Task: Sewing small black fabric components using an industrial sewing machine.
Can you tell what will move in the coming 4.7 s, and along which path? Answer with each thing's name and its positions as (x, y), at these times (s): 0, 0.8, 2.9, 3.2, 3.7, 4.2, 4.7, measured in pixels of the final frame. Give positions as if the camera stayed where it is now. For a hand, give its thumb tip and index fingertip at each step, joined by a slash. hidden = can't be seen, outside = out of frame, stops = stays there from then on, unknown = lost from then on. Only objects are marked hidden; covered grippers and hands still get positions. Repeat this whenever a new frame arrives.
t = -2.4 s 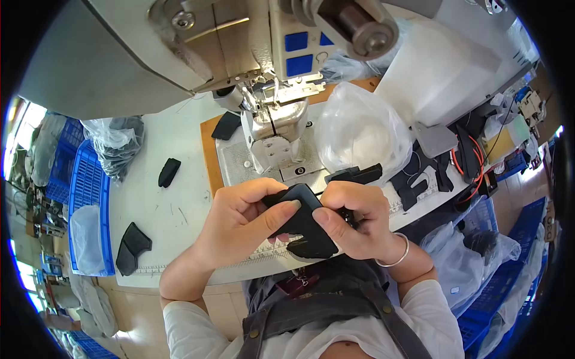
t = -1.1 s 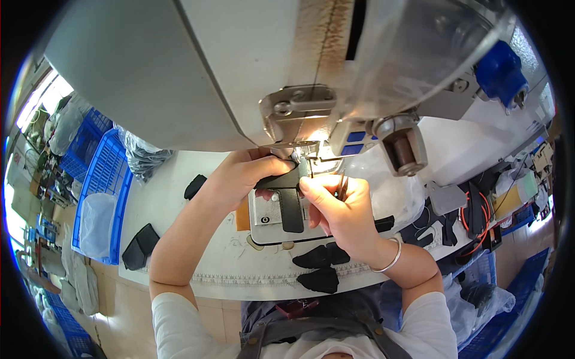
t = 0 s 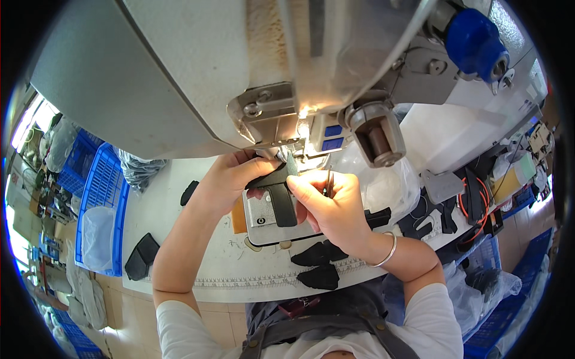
black fabric piece with strap: (279, 184) (285, 185) (277, 175) (279, 175) (275, 181) (225, 240) (223, 236)
black fabric piece with strap: hidden hidden hidden hidden hidden (358, 223) (360, 208)
black thread snips: (329, 183) (315, 203) (310, 196) (311, 196) (310, 202) (380, 230) (390, 219)
left hand: (272, 162)/(277, 162) (282, 172)/(278, 181) (269, 155)/(273, 157) (271, 153)/(274, 157) (264, 166)/(265, 167) (228, 234)/(211, 232) (312, 264)/(312, 245)
right hand: (294, 184)/(294, 202) (285, 202)/(296, 221) (283, 193)/(295, 211) (284, 193)/(296, 213) (286, 203)/(295, 216) (381, 231)/(379, 218) (371, 221)/(377, 221)

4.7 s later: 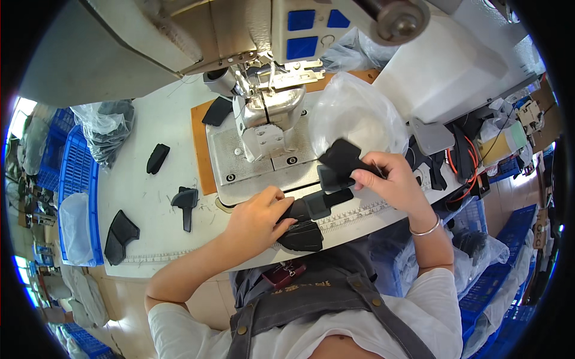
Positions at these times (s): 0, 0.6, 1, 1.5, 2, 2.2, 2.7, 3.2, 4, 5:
black fabric piece with strap: (342, 157) (315, 160) (289, 165) (289, 185) (282, 188) (282, 188) (285, 192) (265, 162) (248, 136) (244, 132)
small curved black fabric piece: (295, 211) (279, 197) (287, 184) (270, 195) (266, 200) (266, 200) (263, 182) (236, 171) (214, 131) (220, 98)
black thread snips: (377, 171) (352, 171) (333, 198) (333, 212) (330, 215) (330, 214) (336, 198) (320, 162) (308, 124) (287, 144)
left hand: (292, 224)/(290, 202) (281, 198)/(269, 196) (287, 203)/(266, 190) (280, 186)/(268, 183) (278, 188)/(263, 188) (278, 188)/(264, 187) (281, 184)/(272, 182) (255, 146)/(255, 157) (239, 109)/(245, 105) (240, 113)/(240, 121)
right hand: (356, 172)/(363, 172) (330, 175)/(324, 165) (307, 198)/(299, 181) (300, 210)/(298, 195) (298, 217)/(294, 198) (297, 217)/(293, 197) (301, 196)/(306, 195) (283, 164)/(288, 176) (266, 128)/(282, 160) (253, 149)/(267, 176)

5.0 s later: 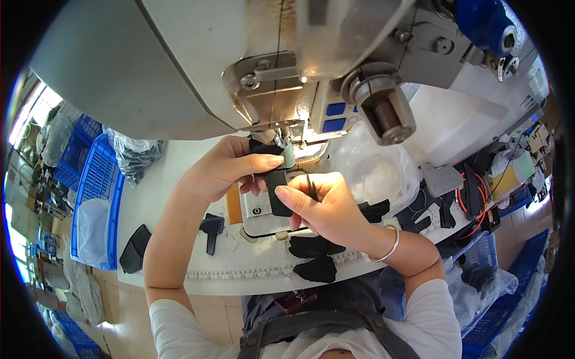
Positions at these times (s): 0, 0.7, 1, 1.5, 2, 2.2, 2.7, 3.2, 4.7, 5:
black fabric piece with strap: (276, 175) (277, 177) (275, 174) (274, 170) (272, 163) (272, 163) (275, 169) (204, 200) (209, 223) (209, 223)
small curved black fabric piece: (262, 149) (261, 151) (261, 149) hidden hidden hidden hidden (194, 198) hidden hidden
small curved black fabric piece: (305, 247) (305, 247) (305, 247) (305, 247) (305, 247) (305, 247) (305, 247) (305, 247) (315, 241) (314, 240)
black thread snips: (312, 188) (312, 193) (312, 192) (312, 188) (312, 180) (311, 179) (313, 188) (355, 205) (382, 217) (377, 217)
left hand: (273, 158)/(272, 164) (277, 163)/(275, 166) (277, 159)/(276, 162) (271, 152)/(272, 151) (265, 144)/(268, 146) (261, 142)/(268, 144) (269, 146)/(272, 146) (211, 207)/(205, 208) (306, 253)/(309, 234) (305, 249)/(308, 231)
right hand: (283, 190)/(293, 213) (282, 193)/(292, 213) (282, 191)/(291, 209) (282, 188)/(294, 207) (283, 180)/(293, 201) (282, 179)/(292, 202) (282, 187)/(290, 204) (321, 205)/(319, 213) (364, 219)/(375, 216) (360, 219)/(363, 222)

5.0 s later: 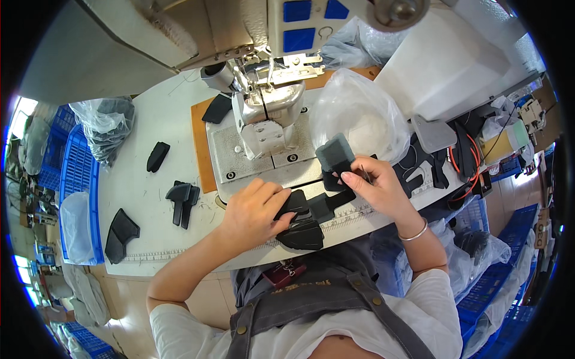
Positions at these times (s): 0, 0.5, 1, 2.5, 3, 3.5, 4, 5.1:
black fabric piece with strap: (336, 156) (316, 168) (288, 174) (283, 182) (288, 193) (272, 173) (242, 131) (238, 126)
small curved black fabric piece: (295, 204) (255, 168) (265, 179) (270, 177) (266, 185) (240, 162) (206, 124) (210, 117)
black thread snips: (365, 176) (354, 195) (335, 220) (335, 209) (346, 199) (330, 174) (303, 119) (298, 123)
left hand: (286, 214)/(288, 194) (255, 183)/(257, 166) (283, 186)/(280, 153) (280, 187)/(277, 181) (281, 190)/(283, 185) (264, 161)/(266, 170) (236, 106)/(243, 105) (233, 105)/(240, 102)
right hand: (345, 178)/(349, 181) (328, 189)/(323, 165) (300, 201)/(307, 172) (300, 211)/(300, 196) (310, 196)/(315, 200) (291, 173)/(295, 182) (261, 120)/(269, 150) (260, 128)/(270, 156)

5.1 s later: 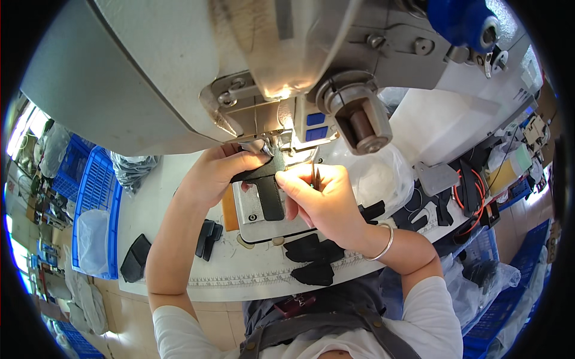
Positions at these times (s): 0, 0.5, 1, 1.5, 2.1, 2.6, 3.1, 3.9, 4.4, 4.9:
black fabric piece with strap: (266, 178) (267, 182) (267, 181) (263, 181) (265, 179) (262, 171) (263, 175) (277, 254) (199, 236) (196, 238)
small curved black fabric piece: (248, 174) (254, 156) (253, 156) (252, 155) (250, 154) hidden hidden (259, 247) hidden hidden
black thread snips: (315, 178) (304, 197) (303, 200) (302, 195) (302, 200) (300, 188) (302, 191) (335, 232) (391, 214) (373, 227)
left hand: (261, 159)/(267, 156) (268, 163)/(263, 170) (270, 163)/(267, 169) (265, 160)/(265, 160) (265, 161)/(266, 159) (258, 149)/(260, 148) (262, 150)/(263, 149) (284, 262)/(284, 255) (191, 230)/(183, 240) (271, 244)/(267, 231)
right hand: (284, 181)/(292, 204) (275, 200)/(285, 218) (274, 203)/(280, 218) (274, 194)/(285, 214) (274, 199)/(281, 216) (274, 188)/(287, 207) (274, 191)/(287, 212) (321, 245)/(321, 226) (369, 224)/(367, 212) (371, 230)/(371, 218)

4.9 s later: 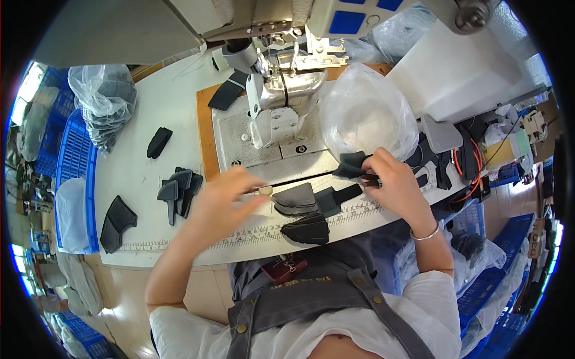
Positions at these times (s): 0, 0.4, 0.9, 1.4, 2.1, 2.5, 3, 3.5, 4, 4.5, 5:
black fabric piece with strap: (352, 165) (340, 161) (329, 163) (308, 163) (293, 179) (293, 178) (299, 185) (257, 130) (254, 117) stops
small curved black fabric piece: (294, 198) (295, 193) (285, 184) (277, 181) (276, 197) (276, 197) (276, 194) (229, 137) (225, 115) (224, 109) (226, 114)
black thread snips: (370, 180) (379, 176) (365, 188) (340, 190) (345, 197) (347, 196) (355, 186) (329, 119) (325, 105) (324, 108) (323, 113)
left hand: (256, 197)/(251, 181) (293, 208)/(289, 184) (286, 179)/(288, 182) (265, 181)/(270, 174) (282, 187)/(276, 188) (282, 186)/(277, 185) (286, 185)/(291, 181) (253, 107)/(252, 116) (248, 91)/(253, 88) (243, 89)/(249, 85) (246, 93)/(251, 92)
right hand: (367, 184)/(369, 170) (356, 179)/(360, 170) (338, 187)/(339, 177) (313, 197)/(331, 183) (308, 204)/(306, 183) (309, 201)/(308, 184) (319, 184)/(322, 186) (285, 125)/(294, 146) (281, 111)/(282, 130) (278, 110)/(282, 130) (279, 115)/(281, 133)

